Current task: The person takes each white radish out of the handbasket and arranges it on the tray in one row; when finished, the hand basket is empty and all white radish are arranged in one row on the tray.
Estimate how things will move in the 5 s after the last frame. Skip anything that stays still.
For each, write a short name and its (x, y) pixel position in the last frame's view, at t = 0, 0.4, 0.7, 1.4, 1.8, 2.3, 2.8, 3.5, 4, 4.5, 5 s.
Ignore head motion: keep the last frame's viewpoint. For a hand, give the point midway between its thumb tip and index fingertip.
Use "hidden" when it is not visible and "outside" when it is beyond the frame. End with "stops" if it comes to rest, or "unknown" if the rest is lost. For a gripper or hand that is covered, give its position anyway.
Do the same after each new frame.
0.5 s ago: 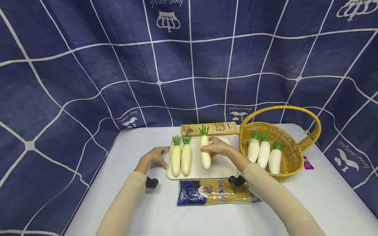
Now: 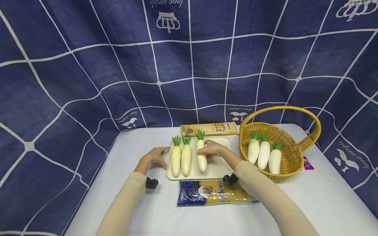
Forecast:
right hand: (198, 151) (198, 155) (196, 156) (193, 157) (195, 153) (204, 148) (217, 149) (251, 145) (264, 137) (267, 133) (257, 137)

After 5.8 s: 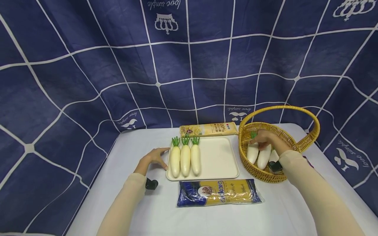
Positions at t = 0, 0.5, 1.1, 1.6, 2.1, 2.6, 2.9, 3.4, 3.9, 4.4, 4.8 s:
white radish with green leaves: (253, 151) (252, 152) (252, 152) (252, 151) (253, 149) (255, 145) (256, 144) (258, 145) (258, 146) (260, 149) (261, 150)
right hand: (254, 139) (252, 145) (251, 146) (251, 146) (252, 145) (254, 142) (256, 142) (258, 142) (258, 145) (260, 145) (262, 147)

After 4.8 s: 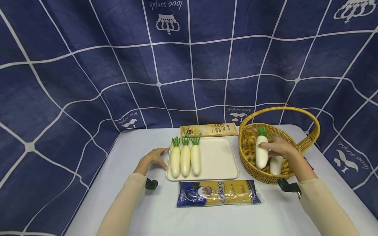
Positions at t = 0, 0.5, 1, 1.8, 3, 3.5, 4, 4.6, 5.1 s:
white radish with green leaves: (262, 151) (262, 154) (262, 157) (259, 164) (243, 170) (234, 165) (225, 158) (216, 154) (209, 153)
right hand: (262, 148) (264, 149) (264, 153) (261, 157) (241, 162) (231, 158) (223, 153) (214, 149) (208, 149)

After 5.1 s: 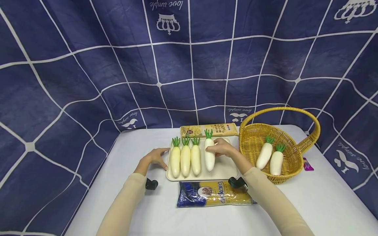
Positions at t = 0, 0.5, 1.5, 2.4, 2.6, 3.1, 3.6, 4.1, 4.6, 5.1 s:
right hand: (208, 149) (205, 152) (203, 155) (203, 156) (203, 155) (211, 152) (220, 152) (238, 151) (257, 142) (263, 142)

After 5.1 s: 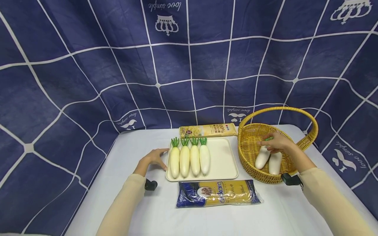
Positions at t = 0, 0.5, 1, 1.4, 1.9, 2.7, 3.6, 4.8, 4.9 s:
right hand: (262, 141) (263, 143) (263, 146) (260, 147) (257, 148) (259, 151) (259, 146) (265, 144) (266, 144)

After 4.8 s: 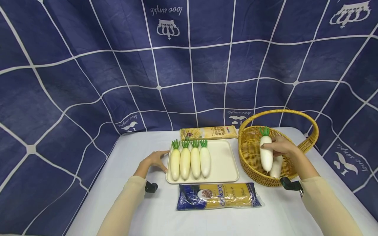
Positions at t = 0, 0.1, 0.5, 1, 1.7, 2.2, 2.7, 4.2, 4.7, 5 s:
white radish with green leaves: (266, 152) (267, 153) (270, 153) (271, 157) (270, 165) (265, 171) (258, 172) (220, 154) (217, 154) (217, 155)
right hand: (265, 147) (266, 146) (270, 146) (271, 150) (270, 157) (265, 162) (255, 164) (217, 147) (213, 150) (214, 152)

